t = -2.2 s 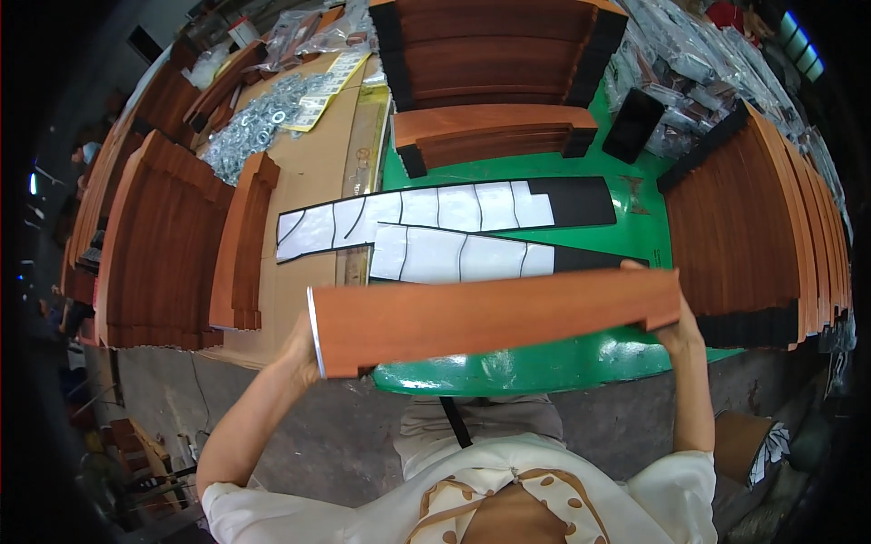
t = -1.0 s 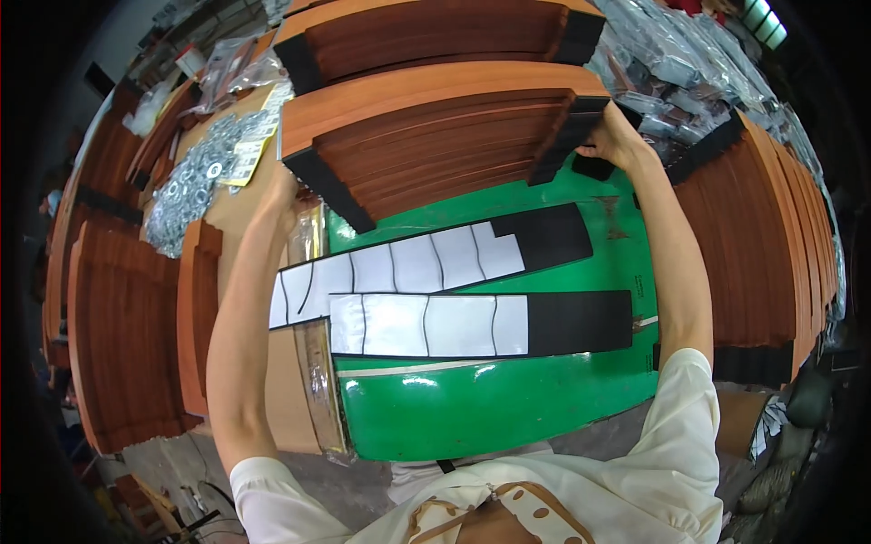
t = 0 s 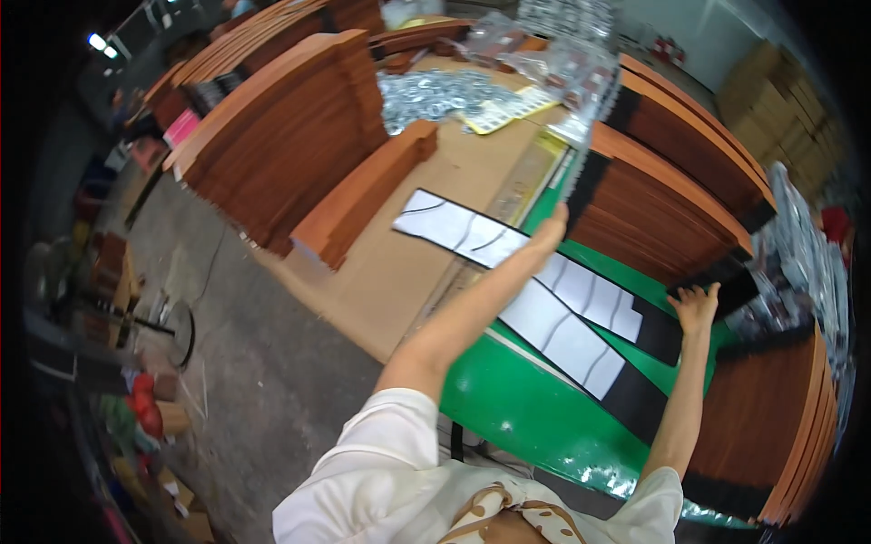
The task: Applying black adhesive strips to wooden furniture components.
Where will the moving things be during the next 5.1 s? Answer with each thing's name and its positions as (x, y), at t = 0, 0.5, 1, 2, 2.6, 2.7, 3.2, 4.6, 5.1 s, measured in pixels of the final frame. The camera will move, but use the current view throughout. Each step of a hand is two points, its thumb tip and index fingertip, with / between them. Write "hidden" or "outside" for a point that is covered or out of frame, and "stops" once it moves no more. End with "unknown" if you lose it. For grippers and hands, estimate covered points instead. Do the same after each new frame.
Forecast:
notched wooden board: (361, 186) (361, 186) (415, 196) (574, 432) (561, 434) (561, 434) (561, 434) (573, 431) (572, 431)
short black adhesive strip: hidden hidden hidden hidden (635, 305) (634, 302) (645, 302) (515, 404) (513, 403)
left hand: (561, 202)/(557, 215) (368, 207)/(352, 179) (378, 247)/(370, 226) (494, 403)/(504, 386) (572, 346)/(587, 330) (576, 345)/(592, 327) (584, 336)/(595, 320) (503, 407)/(511, 388) (501, 406)/(508, 390)
right hand: (720, 283)/(692, 288) (671, 350)/(664, 342) (594, 409)/(591, 398) (568, 439)/(580, 427) (631, 324)/(634, 313) (634, 316)/(635, 309) (649, 306)/(647, 305) (520, 415)/(524, 401) (520, 415)/(524, 400)

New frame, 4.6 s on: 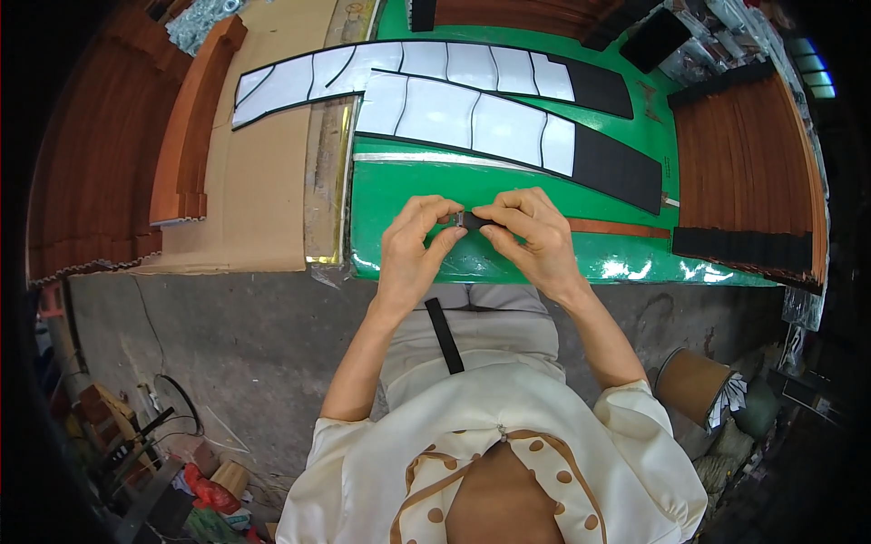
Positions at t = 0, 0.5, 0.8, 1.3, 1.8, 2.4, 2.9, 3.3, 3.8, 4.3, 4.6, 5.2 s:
notched wooden board: (561, 224) (560, 225) (563, 224) (577, 227) (555, 226) (555, 226) (555, 226) (555, 226) (555, 226) (563, 222) (518, 217) (505, 217)
short black adhesive strip: (472, 220) (469, 221) (470, 220) (487, 218) (513, 219) stops
long black adhesive strip: hidden hidden hidden hidden (573, 181) (573, 181) (596, 183) (627, 214) (634, 279) (639, 280) (645, 263) (612, 232)
left hand: (461, 233)/(456, 206) (457, 234)/(454, 210) (461, 234)/(459, 207) (448, 238)/(463, 218) (484, 164)/(501, 157) (461, 158)/(487, 156) (455, 159)/(479, 152) (592, 225)/(608, 202) (619, 297)/(634, 278) (564, 239)/(584, 215) (528, 228)/(549, 205) (599, 239)/(600, 223)
right hand: (487, 233)/(481, 212) (486, 233)/(480, 211) (487, 232)/(483, 210) (493, 241)/(489, 226) (584, 189)/(567, 175) (588, 192)/(574, 171) (602, 176)/(604, 165) (647, 216)/(636, 216) (650, 288)/(657, 255) (638, 290)/(650, 274) (642, 273)/(652, 257) (624, 242)/(626, 227)

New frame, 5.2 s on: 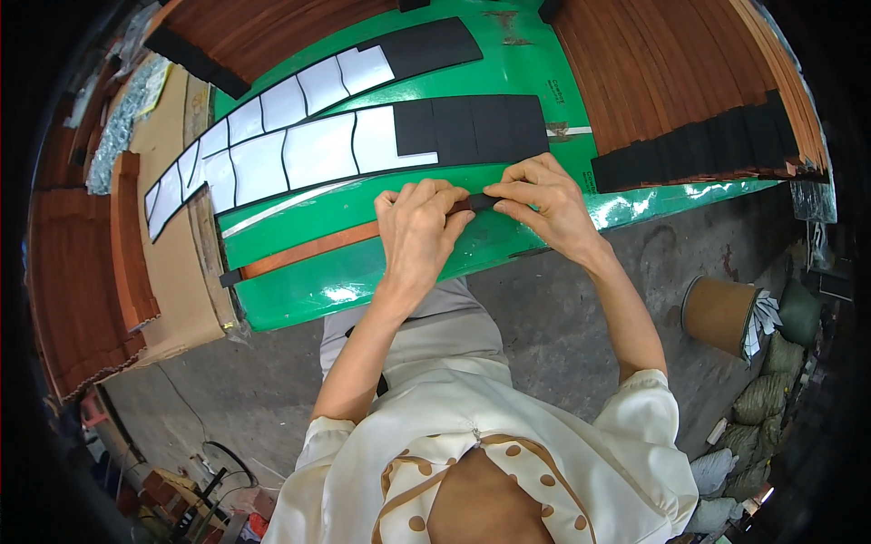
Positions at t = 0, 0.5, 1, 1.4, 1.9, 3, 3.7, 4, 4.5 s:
notched wooden board: (362, 233) (361, 233) (363, 232) (363, 232) (369, 233) (376, 219) (384, 202) (388, 201) (350, 224)
long black adhesive strip: (479, 203) (478, 202) (479, 202) (481, 200) (494, 200) (515, 186) hidden hidden hidden
left hand: (466, 216)/(459, 199) (467, 215)/(459, 199) (469, 213)/(463, 195) (469, 210)/(464, 196) (469, 215)/(477, 198) (422, 236)/(430, 212) (199, 297)/(188, 288) (152, 297)/(129, 291) (139, 326)/(144, 302)
right hand: (500, 208)/(493, 190) (499, 208)/(493, 190) (499, 207)/(491, 191) (498, 208)/(490, 187) (510, 205)/(506, 189) (536, 173)/(525, 168) (531, 198)/(532, 178) (532, 199)/(528, 184) (458, 232)/(441, 230)

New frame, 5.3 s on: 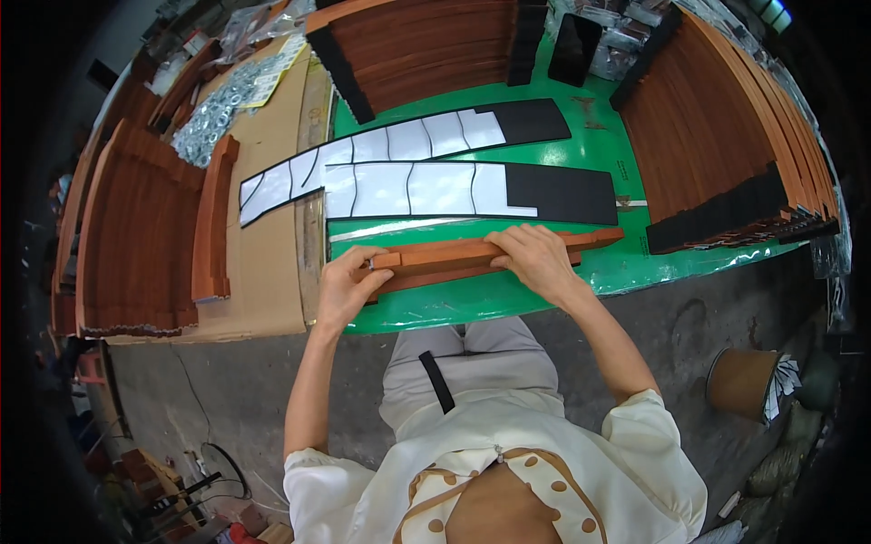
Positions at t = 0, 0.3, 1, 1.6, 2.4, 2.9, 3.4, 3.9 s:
notched wooden board: (493, 250) (488, 256) (478, 254) (478, 254) (478, 254) (478, 253) (472, 254) (471, 254)
short black adhesive strip: hidden hidden (489, 121) (440, 125) (381, 313) (388, 264) stops
left hand: (388, 277)/(383, 253) (385, 290)/(380, 266) (407, 191)/(405, 170) (389, 162)/(388, 152) (387, 328)/(373, 293) (389, 277)/(380, 257) unknown
right hand: (495, 264)/(494, 240) (503, 238)/(495, 208) (495, 119)/(491, 116) (454, 121)/(451, 122) (417, 312)/(400, 298) (412, 271)/(402, 254) stops

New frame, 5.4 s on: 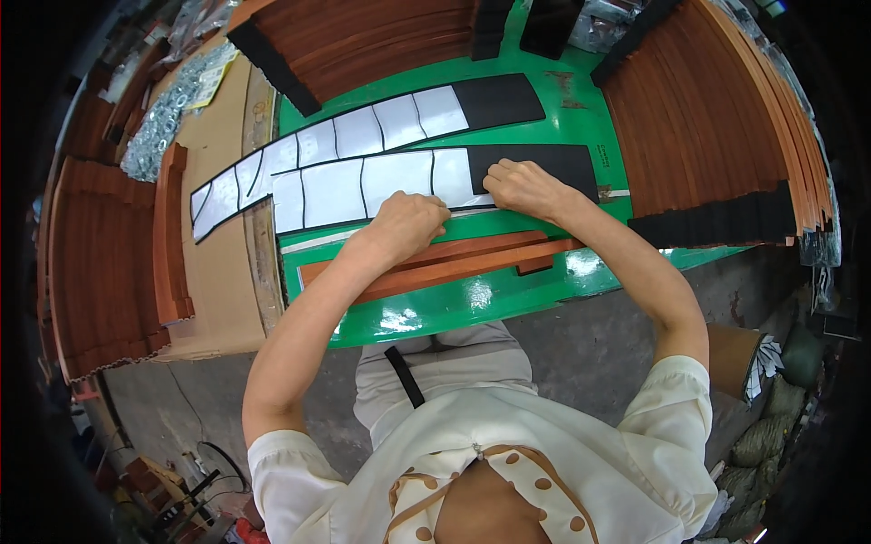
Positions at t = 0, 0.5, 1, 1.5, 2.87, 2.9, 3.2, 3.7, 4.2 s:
long black adhesive strip: (490, 188) (492, 185) (503, 210) (532, 321) (575, 242) (574, 242) (573, 242) (570, 241) (578, 239)
left hand: (438, 233)/(440, 220) (439, 231)/(440, 219) (488, 220)/(474, 215) (518, 332)/(518, 312) (559, 251)/(553, 237) (559, 251)/(553, 237) (559, 250)/(553, 237) (563, 251)/(559, 234) (565, 251)/(560, 234)
right hand: (499, 192)/(500, 190) (496, 185)/(499, 180) (525, 215)/(524, 206) (541, 329)/(542, 310) (583, 248)/(581, 230) unknown

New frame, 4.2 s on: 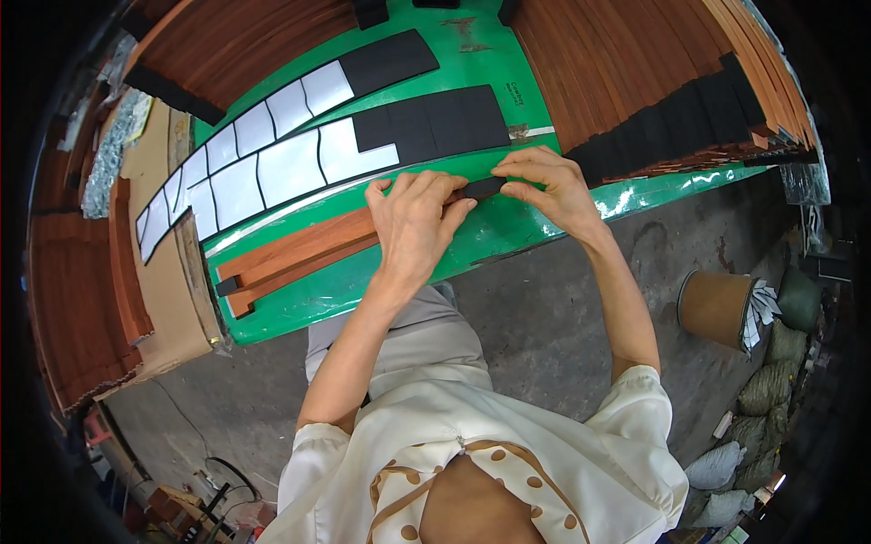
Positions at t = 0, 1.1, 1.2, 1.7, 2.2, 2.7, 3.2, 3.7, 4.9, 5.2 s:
notched wooden board: (365, 241) (365, 225) (388, 215) (325, 229) stops
notched wooden board: (122, 261) (122, 261) (122, 261) (122, 261) (123, 259) (127, 254) (332, 247) (318, 231) stops
long black adhesive strip: (483, 188) (512, 183) (514, 179) hidden hidden hidden hidden hidden hidden hidden
short black adhesive strip: hidden hidden hidden hidden hidden hidden hidden hidden (331, 145) (266, 247)
left hand: (468, 204)/(459, 186) (426, 240)/(436, 219) (308, 280)/(300, 258) (234, 306)/(227, 295) (148, 309)/(120, 303) (141, 334)/(145, 312) (261, 303)/(275, 277) (250, 288)/(249, 254) (308, 164)/(311, 153) (261, 267)/(256, 253)
right hand: (504, 194)/(499, 171) (537, 162)/(524, 150) (535, 164)/(522, 158) (487, 191)/(487, 162) (502, 181)/(502, 156) (395, 213)/(382, 205) (369, 243)/(346, 223) (371, 217)/(350, 178) (351, 143)/(353, 140) (297, 246)/(277, 237)

